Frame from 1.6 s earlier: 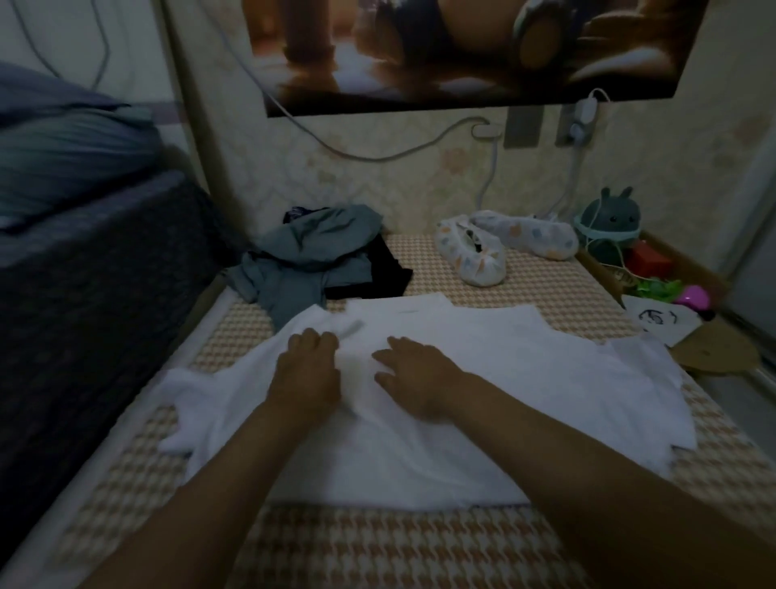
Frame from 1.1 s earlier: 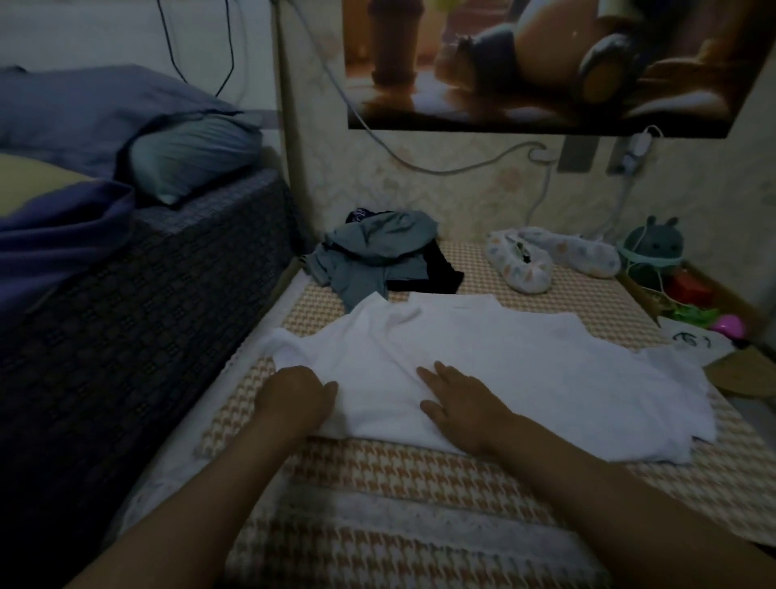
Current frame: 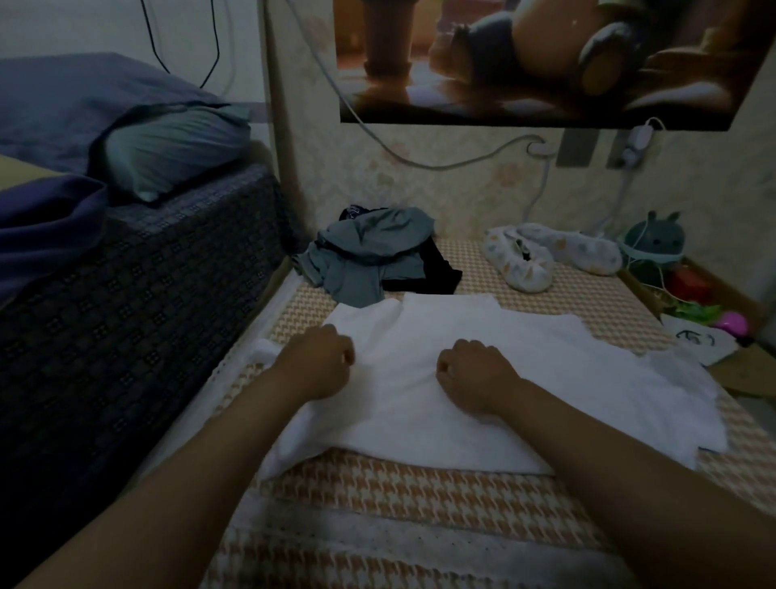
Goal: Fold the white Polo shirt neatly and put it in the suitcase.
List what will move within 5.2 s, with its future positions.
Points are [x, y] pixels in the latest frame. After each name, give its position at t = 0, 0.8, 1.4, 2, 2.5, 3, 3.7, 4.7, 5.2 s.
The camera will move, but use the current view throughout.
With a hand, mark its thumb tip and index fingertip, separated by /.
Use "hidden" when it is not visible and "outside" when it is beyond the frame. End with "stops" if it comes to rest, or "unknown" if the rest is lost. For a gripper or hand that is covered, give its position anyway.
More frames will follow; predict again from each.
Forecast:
white polo shirt: [485, 386] [464, 386] [477, 373] [474, 399] [458, 397] [474, 384] [469, 382] [475, 382] [466, 378]
left hand: [346, 358]/[351, 356] [313, 344]/[309, 337] [417, 433]/[401, 393] [294, 498]/[305, 457] [587, 447]/[592, 411] [641, 364]/[672, 326] [581, 366]/[579, 379] [586, 374]/[595, 389] [591, 361]/[599, 359]
right hand: [439, 367]/[443, 366] [357, 356]/[351, 330] [437, 443]/[452, 405] [520, 492]/[508, 478] [639, 425]/[645, 431] [687, 383]/[711, 397] [655, 367]/[648, 367] [643, 398]/[675, 427] [639, 421]/[680, 417]

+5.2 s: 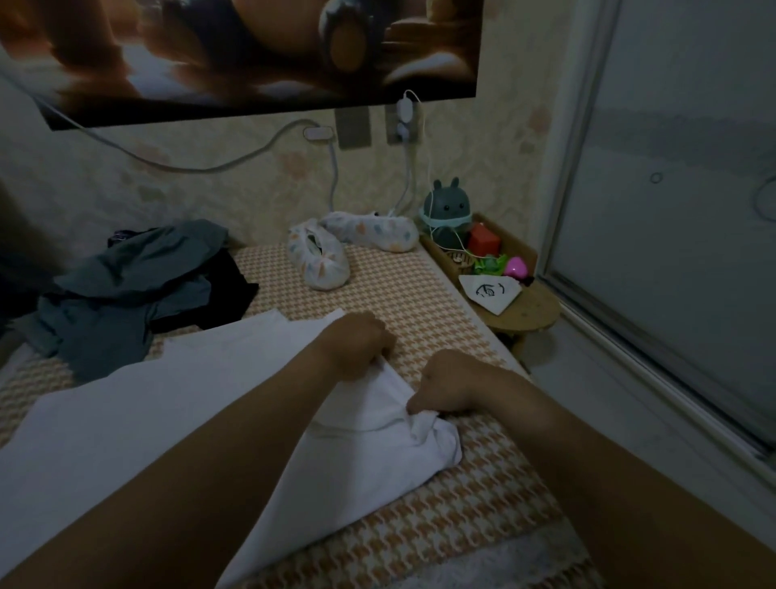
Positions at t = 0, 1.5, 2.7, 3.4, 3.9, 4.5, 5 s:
white polo shirt: [218, 431] [163, 482] [115, 494] [97, 488] [106, 511] [53, 526] [70, 517]
left hand: [372, 355]/[382, 350] [230, 385]/[239, 360] [289, 521]/[301, 517] [184, 558]/[188, 474] outside outside outside
right hand: [409, 410]/[437, 396] [243, 375]/[248, 339] [283, 432]/[283, 411] [174, 514]/[197, 439] outside outside outside

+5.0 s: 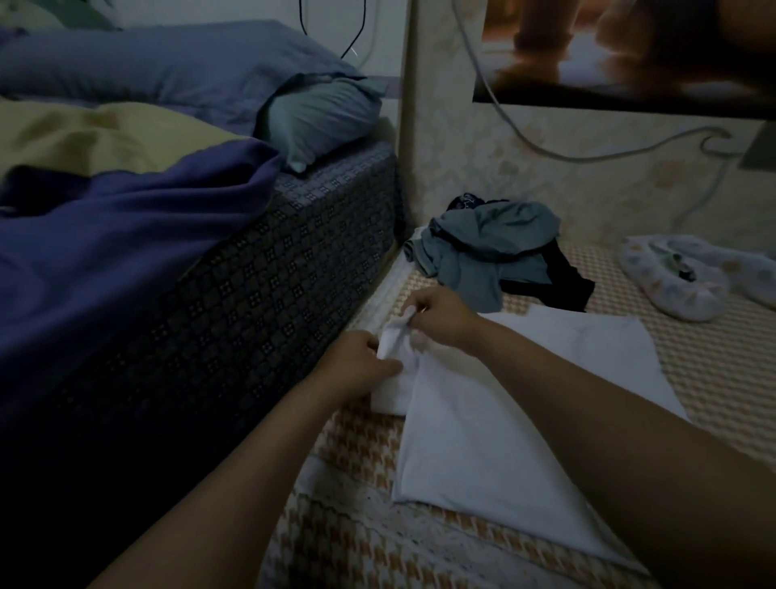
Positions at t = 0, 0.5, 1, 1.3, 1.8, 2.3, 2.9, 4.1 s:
white polo shirt: [515, 419] [555, 427] [543, 426] [545, 425] [626, 447] [646, 442] [655, 445] [628, 446]
left hand: [401, 361]/[388, 363] [473, 404]/[486, 420] [451, 449]/[439, 425] [451, 419]/[434, 395] [599, 391]/[570, 375] [699, 550]/[655, 477] [669, 453]/[661, 470] [640, 425]/[601, 375]
right hand: [417, 322]/[408, 328] [489, 347]/[471, 341] [477, 342]/[466, 339] [452, 376]/[418, 370] [594, 335]/[585, 332] [669, 404]/[666, 410] [695, 426]/[694, 407] [640, 396]/[627, 363]

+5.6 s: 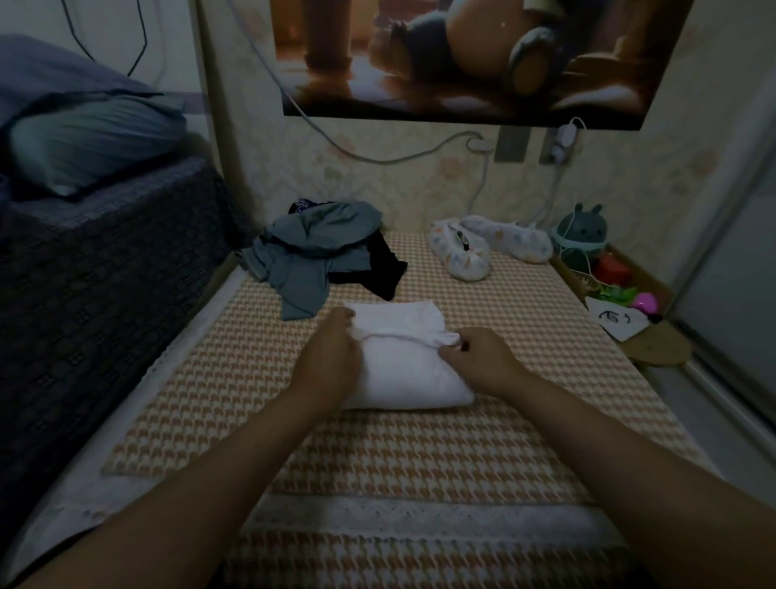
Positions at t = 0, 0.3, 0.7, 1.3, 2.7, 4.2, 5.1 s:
white polo shirt: [404, 361] [395, 351] [395, 350] [405, 355] [381, 349] [385, 367] [442, 321]
left hand: [350, 338]/[357, 323] [423, 393]/[423, 362] [399, 376]/[392, 341] [370, 361]/[360, 372] [359, 365]/[337, 375] [363, 331]/[367, 332] [420, 301]/[420, 292]
right hand: [442, 345]/[463, 362] [433, 347]/[443, 360] [414, 404]/[411, 353] [441, 359]/[456, 370] [380, 383]/[372, 326] [375, 343]/[382, 322] [443, 316]/[437, 290]

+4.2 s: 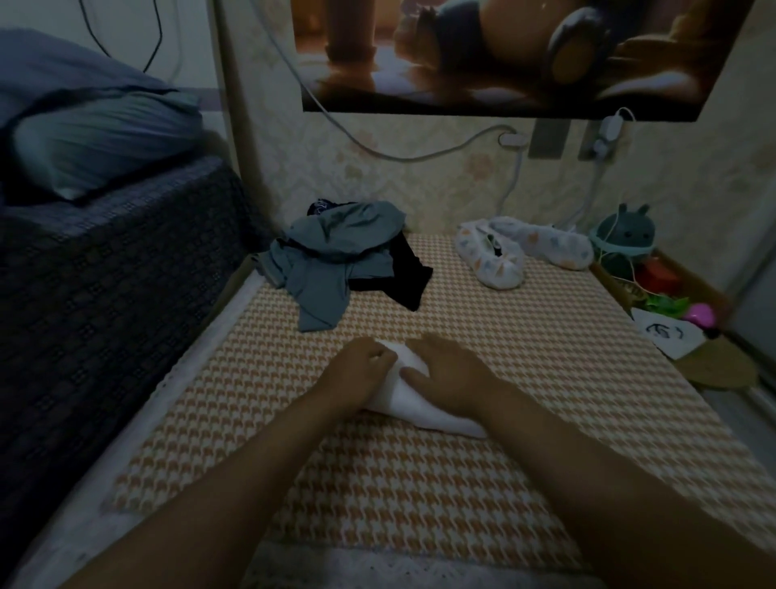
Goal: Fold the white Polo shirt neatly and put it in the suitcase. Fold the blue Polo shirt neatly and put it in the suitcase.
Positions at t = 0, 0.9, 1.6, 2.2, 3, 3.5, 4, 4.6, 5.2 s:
white polo shirt: [412, 391] [485, 343] [590, 431] [610, 425] hidden outside outside outside outside
left hand: [388, 350]/[392, 350] [456, 321]/[456, 312] [565, 415]/[543, 379] [537, 453]/[559, 399] outside outside outside outside outside
right hand: [402, 365]/[409, 339] [483, 340]/[475, 308] [565, 439]/[568, 374] [610, 453]/[589, 390] outside outside outside outside outside

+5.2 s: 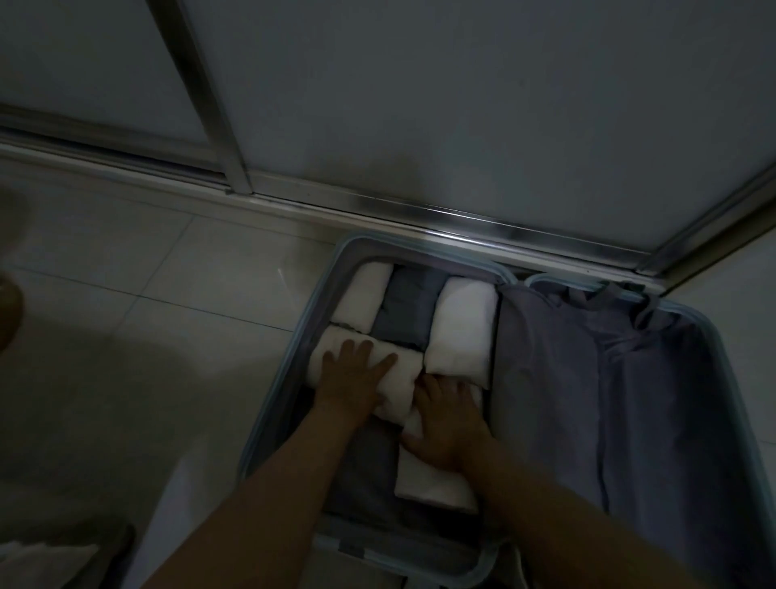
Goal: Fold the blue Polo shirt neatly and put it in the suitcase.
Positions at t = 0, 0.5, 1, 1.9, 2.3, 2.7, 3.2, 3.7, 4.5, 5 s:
white polo shirt: [439, 452] [438, 490] hidden hidden hidden hidden hidden hidden hidden hidden
left hand: [385, 395]/[392, 348] [264, 334]/[257, 310] unknown
right hand: [398, 432]/[415, 397] [275, 337]/[295, 323] unknown

